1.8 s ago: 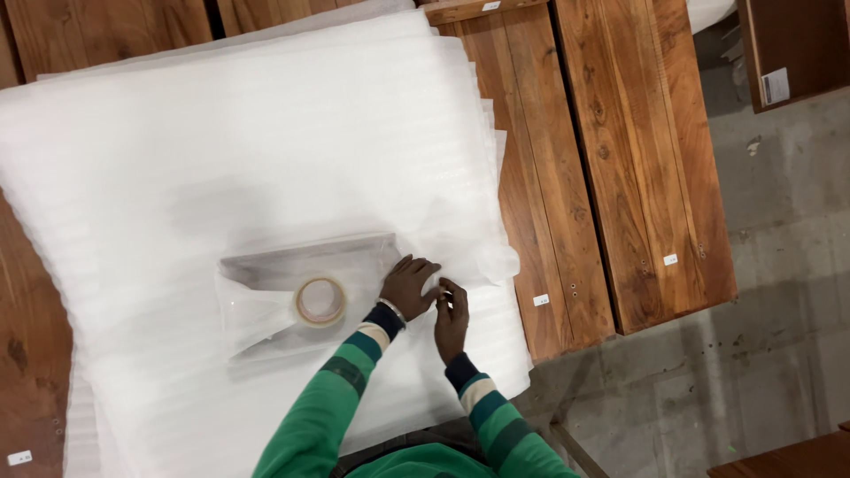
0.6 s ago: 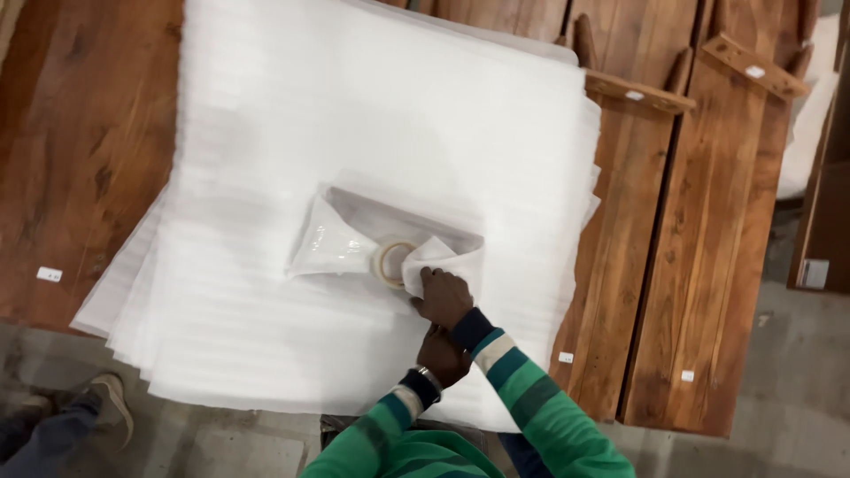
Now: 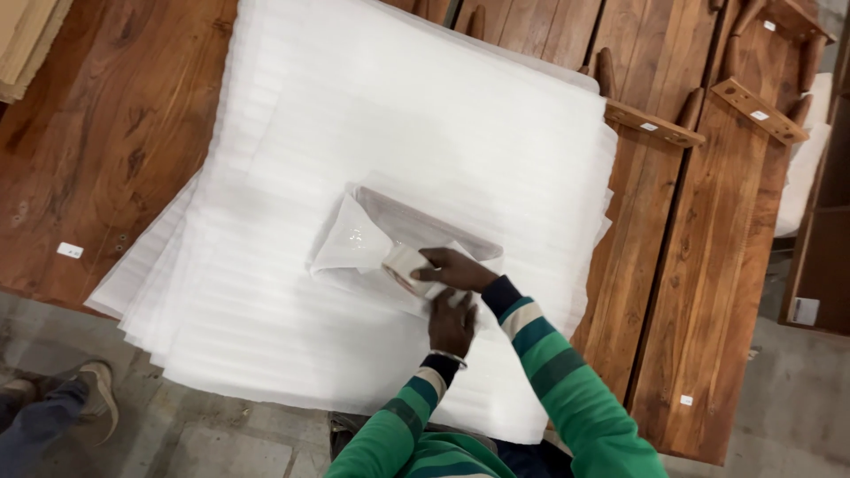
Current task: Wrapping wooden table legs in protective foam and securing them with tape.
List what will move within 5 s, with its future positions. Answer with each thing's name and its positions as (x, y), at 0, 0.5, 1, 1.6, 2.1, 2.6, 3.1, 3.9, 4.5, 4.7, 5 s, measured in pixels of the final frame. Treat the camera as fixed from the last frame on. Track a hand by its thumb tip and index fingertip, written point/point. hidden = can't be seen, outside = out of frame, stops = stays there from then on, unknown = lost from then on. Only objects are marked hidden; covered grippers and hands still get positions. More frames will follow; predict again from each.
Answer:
foam-wrapped bundle: (405, 252) (403, 260) (406, 257) (407, 257) (403, 253) (392, 256) (392, 256) (400, 245) (387, 245) (239, 175) (117, 98)
roll of clear tape: (408, 268) (434, 269) (512, 298) (496, 289) (491, 288) (499, 294) (536, 304) (534, 291) (530, 308) (530, 308) hidden
left hand: (475, 310)/(468, 297) (447, 288)/(422, 283) (421, 271)/(409, 286) (487, 317)/(470, 276) (463, 288)/(462, 267) (486, 286)/(487, 277) (489, 283)/(486, 284) (395, 235)/(370, 210) (277, 239)/(281, 223) (160, 229)/(174, 215) (51, 175)/(81, 173)
right hand: (416, 274)/(421, 256) (436, 281)/(425, 246) (499, 308)/(495, 306) (488, 300)/(488, 298) (486, 297)/(486, 289) (488, 295)/(494, 279) (504, 302)/(502, 300) (493, 288)/(524, 266) (419, 247)/(452, 218) (215, 127)/(241, 72) (61, 12)/outside

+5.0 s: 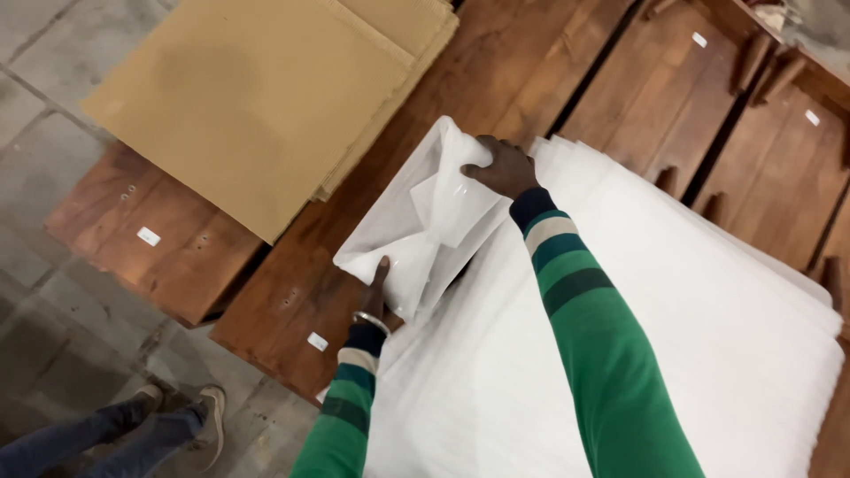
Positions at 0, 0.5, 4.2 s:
foam-wrapped bundle: (425, 219) (416, 224) (384, 197)
left hand: (384, 277)/(379, 271) (384, 283)/(363, 278) (160, 17)/(165, 28)
right hand: (464, 173)/(481, 137) (448, 264)/(470, 240) (285, 89)/(299, 101)

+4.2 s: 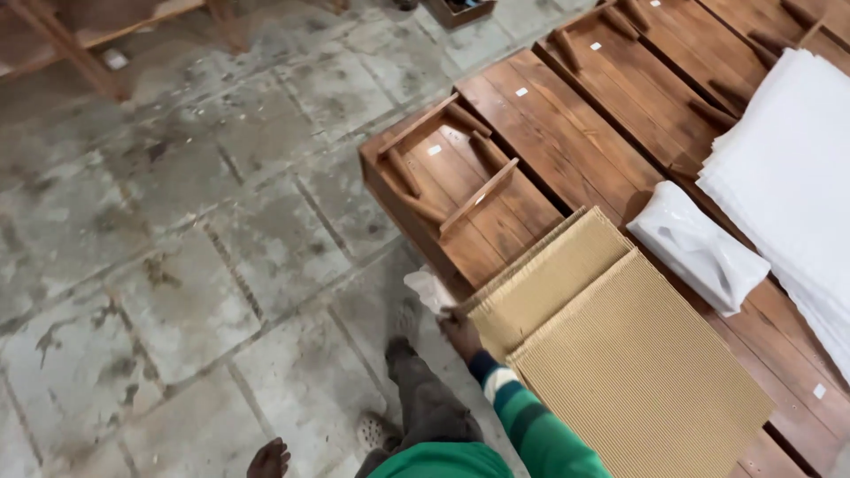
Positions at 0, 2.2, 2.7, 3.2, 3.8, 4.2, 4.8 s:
wooden leg frame: hidden (544, 364) outside outside outside outside outside
left hand: (282, 445)/(282, 446) (484, 373)/(481, 375) outside outside outside outside (813, 390)/(799, 393)
right hand: (439, 319)/(441, 311) outside unknown

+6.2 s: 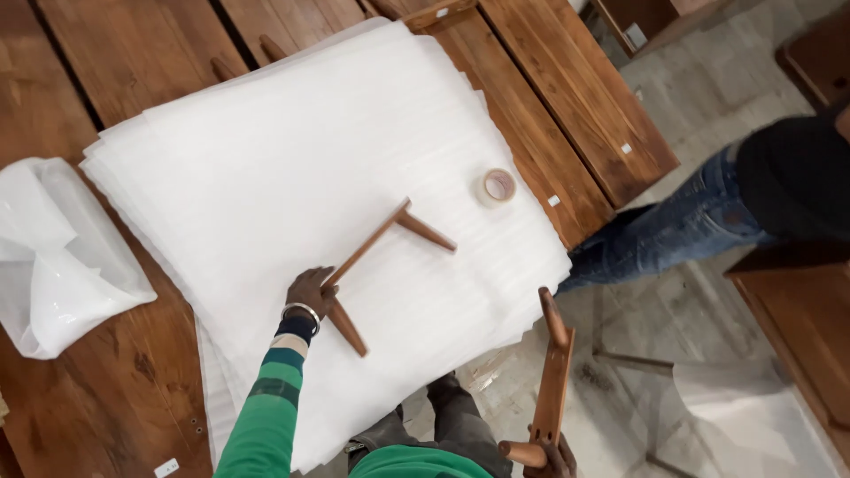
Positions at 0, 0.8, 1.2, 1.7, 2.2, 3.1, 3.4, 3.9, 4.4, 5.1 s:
roll of clear tape: (495, 187) (495, 187) (500, 154) (501, 127) (488, 155) stops
wooden leg frame: (368, 247) (366, 183) (366, 183) (366, 183) (353, 200) (363, 250) (376, 259) (385, 253) (387, 250) (395, 268)
wooden leg frame: (552, 385) (372, 116) (338, 131) stops
white foam sheet: (332, 232) (332, 232) (332, 232) (332, 232) (332, 232) (332, 232) (332, 232) (323, 210) (327, 197) (324, 201)
left hand: (335, 285)/(327, 269) (328, 306)/(284, 330) (300, 319)/(287, 340) (300, 317)/(262, 332) (358, 287)/(325, 288) (420, 357)/(404, 314) (406, 349)/(403, 329) (400, 306)/(399, 314) (413, 299)/(410, 305) (340, 231)/(336, 229)
right hand: (546, 458)/(541, 444) (424, 73)/(418, 58) (493, 186)/(499, 163) (499, 145)/(500, 136) (420, 223)/(408, 193) (397, 260)/(385, 241) (400, 254)/(396, 249) (403, 250)/(396, 241) (399, 243)/(397, 242) (387, 265)/(373, 242)

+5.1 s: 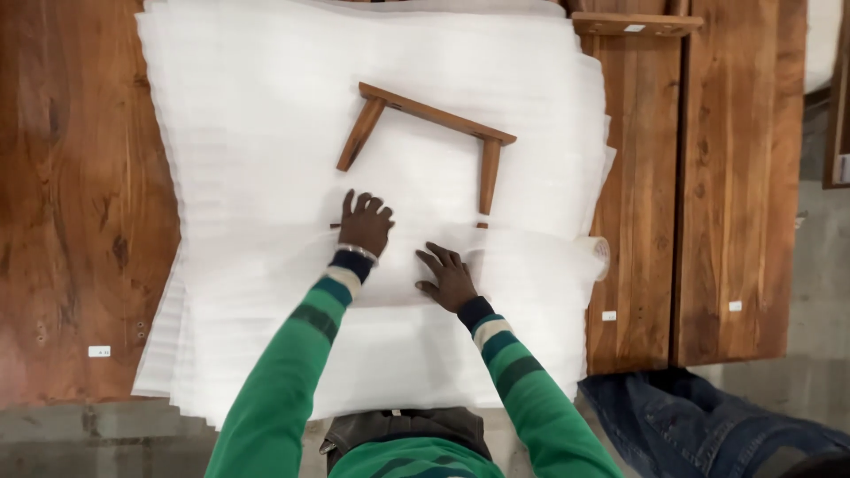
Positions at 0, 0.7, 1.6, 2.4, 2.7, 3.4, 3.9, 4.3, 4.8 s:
wooden leg frame: (426, 284) (423, 301) (423, 301) (423, 301) (423, 301) hidden hidden hidden hidden
wooden leg frame: (436, 116) (434, 115) (420, 210) (412, 211) (424, 207) stops
white foam sheet: (392, 186) (399, 172) (399, 172) (405, 157) (427, 180) (429, 264) (427, 256) (429, 244) (430, 246)
left hand: (390, 222)/(389, 215) (358, 275)/(344, 249) (355, 264)/(335, 245) (354, 263)/(331, 245) (410, 178)/(384, 123) (408, 337)/(415, 331) (422, 332)/(413, 309) (424, 289)/(424, 289) (410, 282)/(410, 269)
right hand: (417, 286)/(418, 252) (462, 125)/(460, 115) (447, 214)/(438, 198) (607, 128)/(622, 115) (632, 281)/(637, 263) (730, 294)/(743, 291) (439, 285)/(437, 270) (444, 292)/(440, 278) (466, 309)/(471, 305)

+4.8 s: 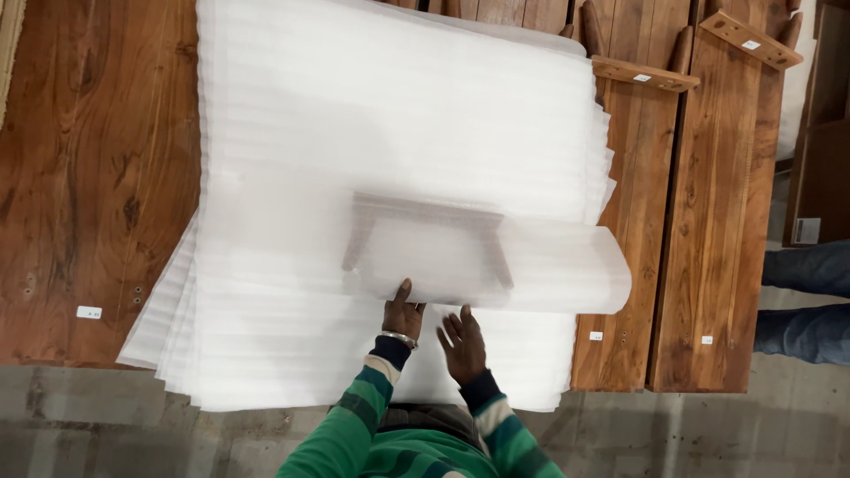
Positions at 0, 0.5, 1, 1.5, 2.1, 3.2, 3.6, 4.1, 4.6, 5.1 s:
roll of clear tape: hidden hidden hidden (603, 286) (661, 218) (452, 172) (452, 172) (452, 172) (452, 172) (447, 164)
white foam sheet: (425, 252) (435, 264) (408, 264) (395, 274) (395, 274) (407, 262) (394, 264) (414, 263) (412, 264) (421, 259)
left hand: (409, 283)/(406, 273) (296, 277)/(320, 264) (200, 304)/(212, 290) (264, 319)/(261, 319) (273, 317)/(267, 316) (288, 268)/(274, 281) (290, 258)/(282, 259) (307, 262)/(299, 263) (291, 255)/(273, 247) (357, 289)/(342, 255)
right hand: (462, 312)/(463, 311) (475, 303)/(467, 301) (469, 321)/(462, 310) (587, 310)/(602, 283) (648, 251)/(649, 232) (304, 221)/(296, 205) (289, 255)/(279, 241) (295, 265)/(289, 253) (317, 255)/(303, 255) (434, 174)/(454, 159)

